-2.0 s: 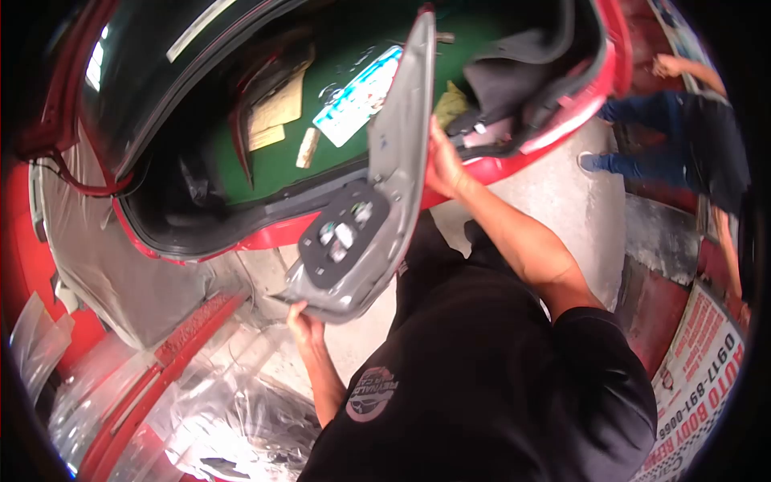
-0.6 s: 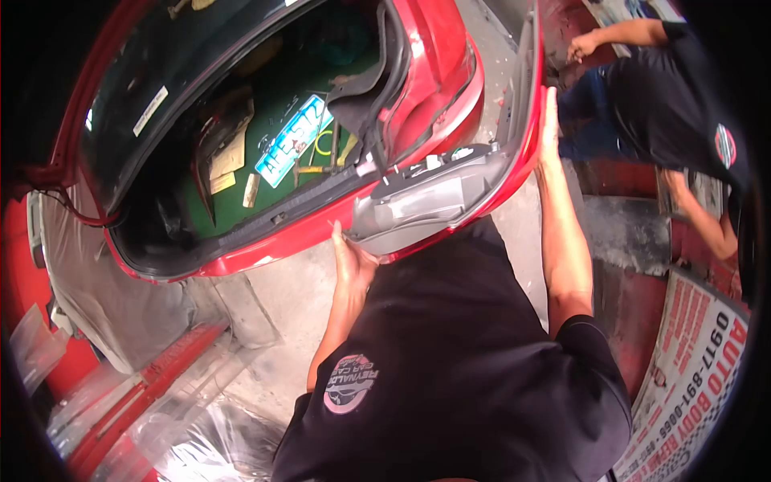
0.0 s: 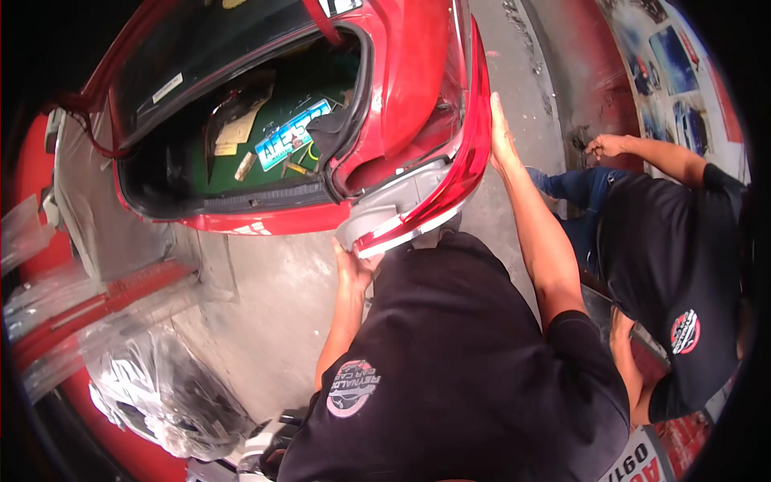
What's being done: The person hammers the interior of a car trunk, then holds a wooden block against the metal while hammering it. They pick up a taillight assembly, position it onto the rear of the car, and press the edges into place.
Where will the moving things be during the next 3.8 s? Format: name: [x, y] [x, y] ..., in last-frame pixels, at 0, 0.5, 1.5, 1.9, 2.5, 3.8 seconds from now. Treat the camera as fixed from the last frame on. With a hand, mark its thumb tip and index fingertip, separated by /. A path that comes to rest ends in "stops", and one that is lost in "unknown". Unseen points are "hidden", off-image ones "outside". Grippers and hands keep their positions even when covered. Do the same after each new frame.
red taillight assembly: [436, 190] [442, 175] [451, 162] [443, 161] [437, 160] [435, 159]
left hand: [331, 233]/[361, 223] [337, 225]/[368, 215] [344, 219]/[377, 211] [345, 218]/[376, 210] [341, 214]/[371, 204] [339, 212]/[370, 200]
right hand: [499, 92]/[473, 93] [501, 76]/[478, 76] [492, 62]/[471, 65] [490, 59]/[469, 62] [479, 56]/[464, 54] [477, 55]/[458, 55]

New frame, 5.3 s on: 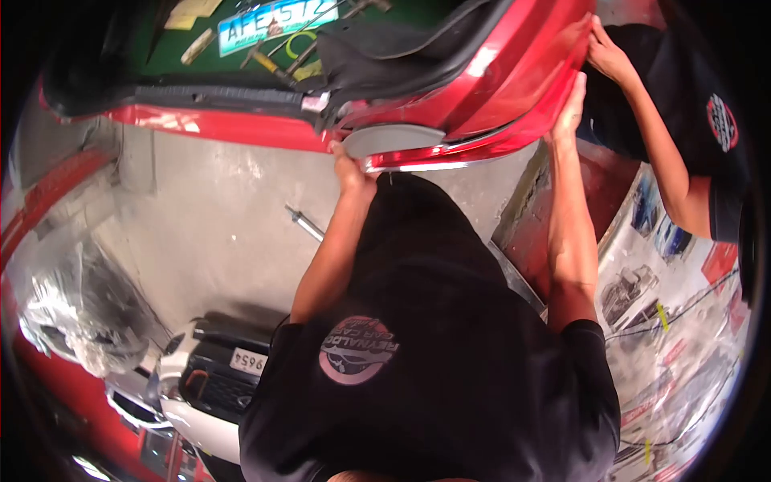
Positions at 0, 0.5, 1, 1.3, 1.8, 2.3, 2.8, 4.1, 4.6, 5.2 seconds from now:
red taillight assembly: [467, 145] [476, 144] [473, 142] [477, 143] [468, 143] [432, 163] [396, 186] [420, 170] [466, 148] [483, 141]
left hand: [330, 139]/[356, 127] [336, 133]/[361, 122] [333, 140]/[361, 128] [334, 140]/[362, 127] [336, 138]/[360, 125] [330, 137]/[351, 128] [344, 146]/[362, 147] [328, 136]/[341, 124] [332, 128]/[339, 121] [326, 131]/[335, 121]
right hand: [584, 73]/[556, 55] [588, 78]/[559, 57] [580, 81]/[553, 57] [577, 103]/[568, 71] [564, 96]/[565, 71] [566, 100]/[555, 85] [562, 120]/[551, 108] [575, 117]/[563, 103] [567, 103]/[552, 83] [579, 124]/[587, 106]

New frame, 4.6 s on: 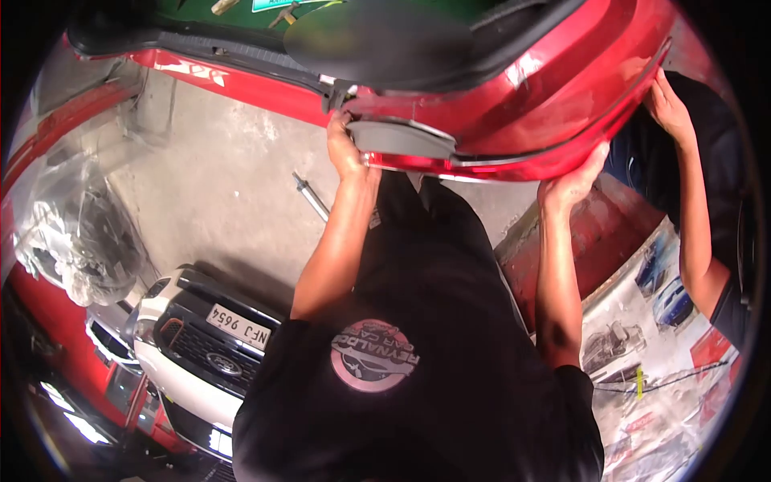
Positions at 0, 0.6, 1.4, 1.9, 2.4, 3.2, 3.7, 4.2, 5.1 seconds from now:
red taillight assembly: [482, 165] [503, 161] [491, 158] [500, 167] [514, 165] [523, 175] [507, 170] [502, 166] [496, 169]
left hand: [340, 109]/[350, 103] [336, 110]/[348, 102] [334, 105]/[349, 93] [338, 144]/[306, 116] [358, 115]/[331, 83] [375, 127]/[345, 82] [330, 122]/[310, 91] [329, 117]/[321, 86] [332, 118]/[321, 93]
right hand: [608, 146]/[597, 116] [616, 173]/[629, 153] [610, 138]/[618, 114] [611, 159]/[622, 138] [603, 136]/[626, 120] [604, 157]/[630, 138] [594, 136]/[625, 120] [594, 131]/[629, 118] [579, 154]/[612, 131]

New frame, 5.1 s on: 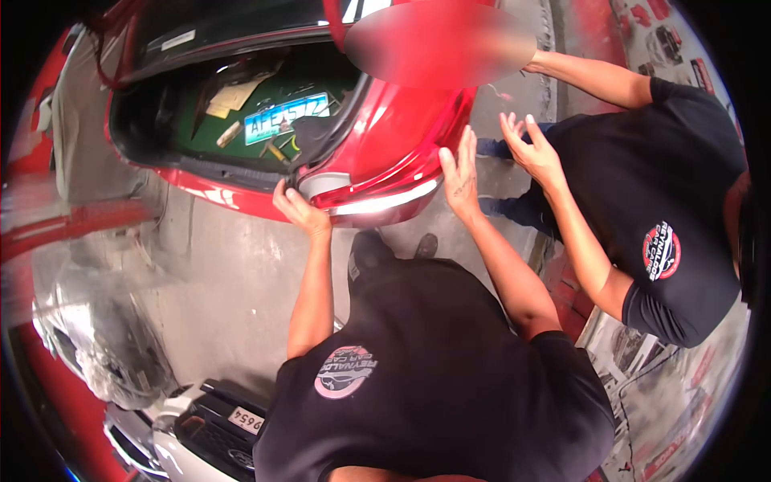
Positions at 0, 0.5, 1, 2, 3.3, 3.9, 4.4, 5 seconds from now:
red taillight assembly: [392, 190] [384, 190] [373, 202] [361, 214] [365, 204] [388, 198] [384, 199] [377, 201]
left hand: [291, 187]/[285, 178] [287, 195]/[297, 187] [286, 211]/[290, 196] [307, 201]/[300, 189] [300, 199]/[287, 181] [308, 199]/[286, 190] [296, 207]/[279, 197] [292, 209]/[284, 196]
right hand: [440, 153]/[467, 127] [438, 183]/[401, 202] [446, 187]/[457, 161] [470, 161]/[479, 152] [463, 156]/[478, 141] [444, 145]/[465, 127] unknown

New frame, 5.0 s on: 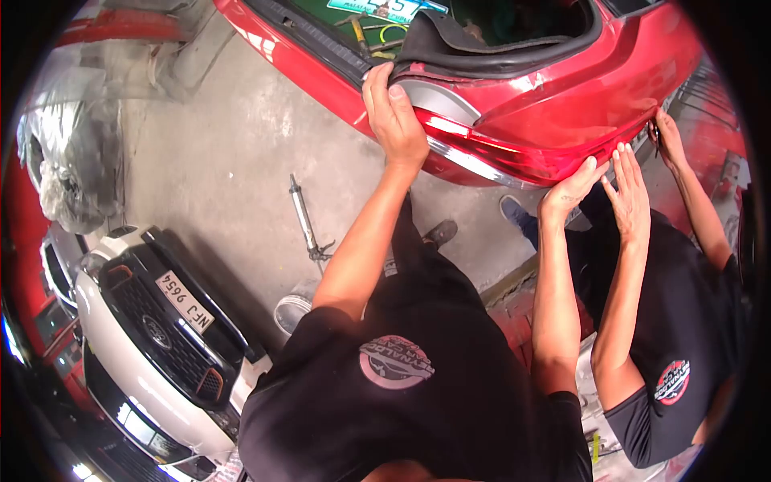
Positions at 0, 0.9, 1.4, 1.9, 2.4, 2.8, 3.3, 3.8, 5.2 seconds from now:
red taillight assembly: [500, 152] [545, 169] [536, 159] [523, 151] [524, 160] [517, 168] [506, 162] [509, 158] [493, 137]
left hand: [395, 87]/[388, 66] [497, 149]/[459, 80] [496, 147]/[457, 78] [487, 148]/[450, 75] [488, 146]/[434, 70] [478, 155]/[426, 77] [465, 129]/[419, 73] [470, 132]/[422, 71] [464, 132]/[425, 57]
right hand: [593, 153]/[611, 152] [602, 164]/[622, 161] [593, 157]/[617, 154] [526, 157]/[593, 167] [526, 162]/[595, 171] [515, 170]/[590, 181] [516, 162]/[583, 176] [522, 159]/[590, 171] [522, 147]/[590, 157]

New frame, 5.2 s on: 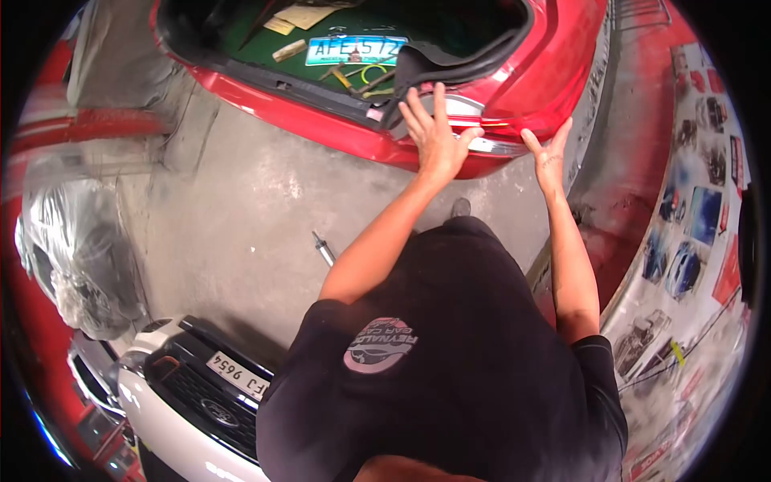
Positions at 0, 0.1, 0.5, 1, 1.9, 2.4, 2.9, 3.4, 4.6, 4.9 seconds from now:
red taillight assembly: [500, 128] [504, 131] [510, 132] [542, 136] [534, 132] [518, 134] [501, 131] [494, 124] [506, 135] [508, 136]
left hand: [481, 131]/[437, 82] [483, 133]/[435, 85] [487, 130]/[439, 84] [509, 127]/[451, 86] [493, 154]/[496, 149] [480, 142]/[467, 130] [466, 137]/[412, 97] [448, 141]/[405, 99] [460, 145]/[417, 101] [474, 141]/[418, 98]
right hand: [521, 128]/[569, 116] [523, 129]/[571, 118] [520, 131]/[573, 120] [559, 137]/[583, 119] [548, 131]/[579, 108] stops

